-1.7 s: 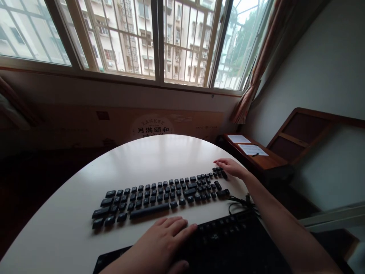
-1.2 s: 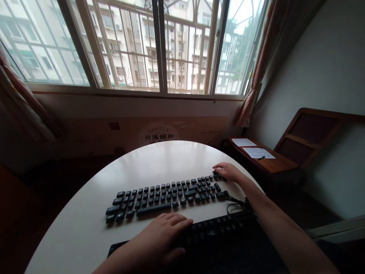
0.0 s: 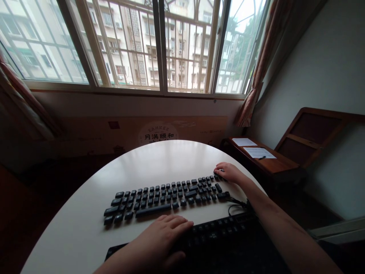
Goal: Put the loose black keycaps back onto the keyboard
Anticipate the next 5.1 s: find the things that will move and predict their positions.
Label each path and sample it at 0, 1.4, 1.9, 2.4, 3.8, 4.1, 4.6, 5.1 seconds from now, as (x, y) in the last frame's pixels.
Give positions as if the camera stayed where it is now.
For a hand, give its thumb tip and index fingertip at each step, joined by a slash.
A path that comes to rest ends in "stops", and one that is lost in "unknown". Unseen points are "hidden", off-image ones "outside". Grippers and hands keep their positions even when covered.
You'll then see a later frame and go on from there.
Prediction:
small black keycap: (217, 171) (229, 152) (257, 195) (249, 208) (248, 218) (247, 220) (244, 218) (248, 219)
right hand: (215, 171)/(214, 173) (229, 150)/(230, 151) (261, 198)/(253, 193) (252, 212)/(249, 204) (252, 225)/(246, 216) (250, 225)/(244, 218) (248, 227)/(242, 216) (254, 232)/(246, 216)

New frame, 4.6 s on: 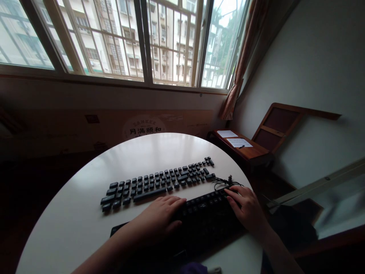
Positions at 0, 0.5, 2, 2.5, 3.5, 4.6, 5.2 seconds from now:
small black keycap: (206, 159) (206, 159) (206, 159) (206, 159) (206, 159) (203, 155) (231, 189)
right hand: (229, 197)/(224, 191) (233, 200)/(228, 190) (232, 196)/(224, 193) (232, 214)/(229, 192) (219, 161)/(215, 160) (203, 156)/(202, 156) (236, 195)/(232, 193)

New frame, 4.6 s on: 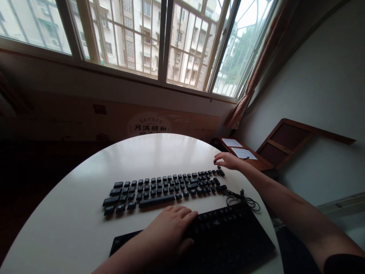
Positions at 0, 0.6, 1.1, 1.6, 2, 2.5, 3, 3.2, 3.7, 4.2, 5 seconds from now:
small black keycap: (216, 162) (249, 206) (248, 207) (249, 208) (248, 207) (246, 207) (244, 211) (243, 211) hidden hidden hidden
small black keycap: (219, 167) (219, 167) (219, 167) (219, 167) (219, 167) (219, 167) (219, 167) (219, 167) (219, 167) (219, 167) (247, 196)
right hand: (214, 164)/(213, 163) (254, 214)/(248, 210) (252, 213)/(246, 211) (252, 212)/(247, 210) (251, 212)/(245, 210) (250, 214)/(244, 212) (257, 219)/(242, 213) (252, 218)/(239, 215) (230, 169)/(227, 169) (217, 167)/(217, 166) (250, 199)/(244, 195)

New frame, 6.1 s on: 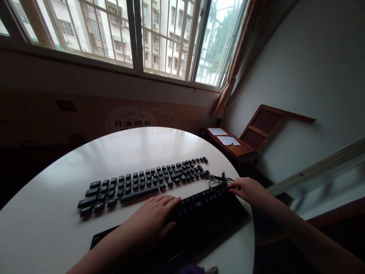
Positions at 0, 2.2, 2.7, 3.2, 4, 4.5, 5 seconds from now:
wide black keycap: (93, 187) (93, 187) (93, 187) (92, 190) (85, 189) (76, 198) (64, 210)
left hand: (174, 224)/(183, 202) (177, 229)/(185, 212) (87, 173)/(91, 177) (96, 189)/(90, 192) (89, 187)/(84, 186) unknown
right hand: (230, 190)/(227, 189) (230, 206)/(225, 199) unknown

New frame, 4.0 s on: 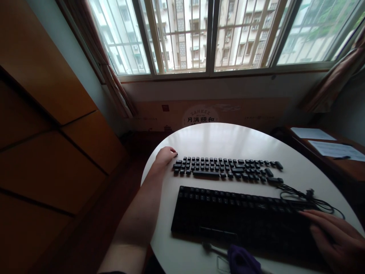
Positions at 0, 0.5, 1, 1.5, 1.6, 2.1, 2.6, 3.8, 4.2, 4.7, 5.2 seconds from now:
wide black keycap: (176, 155) (173, 158) (170, 162) (178, 207) (179, 206) (180, 205) (182, 207) (182, 206) (182, 207) (182, 206) (177, 206)

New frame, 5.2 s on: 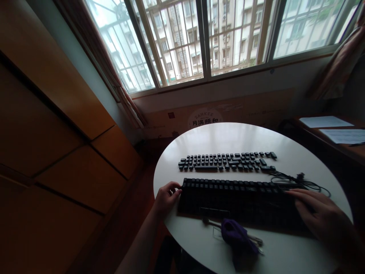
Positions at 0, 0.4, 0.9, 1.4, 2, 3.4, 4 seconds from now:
left hand: (180, 190)/(181, 189) (182, 191)/(182, 189) (181, 192)/(184, 191) (181, 192)/(186, 192) (183, 191)/(185, 192) (180, 190)/(181, 183) (183, 186)/(183, 180)

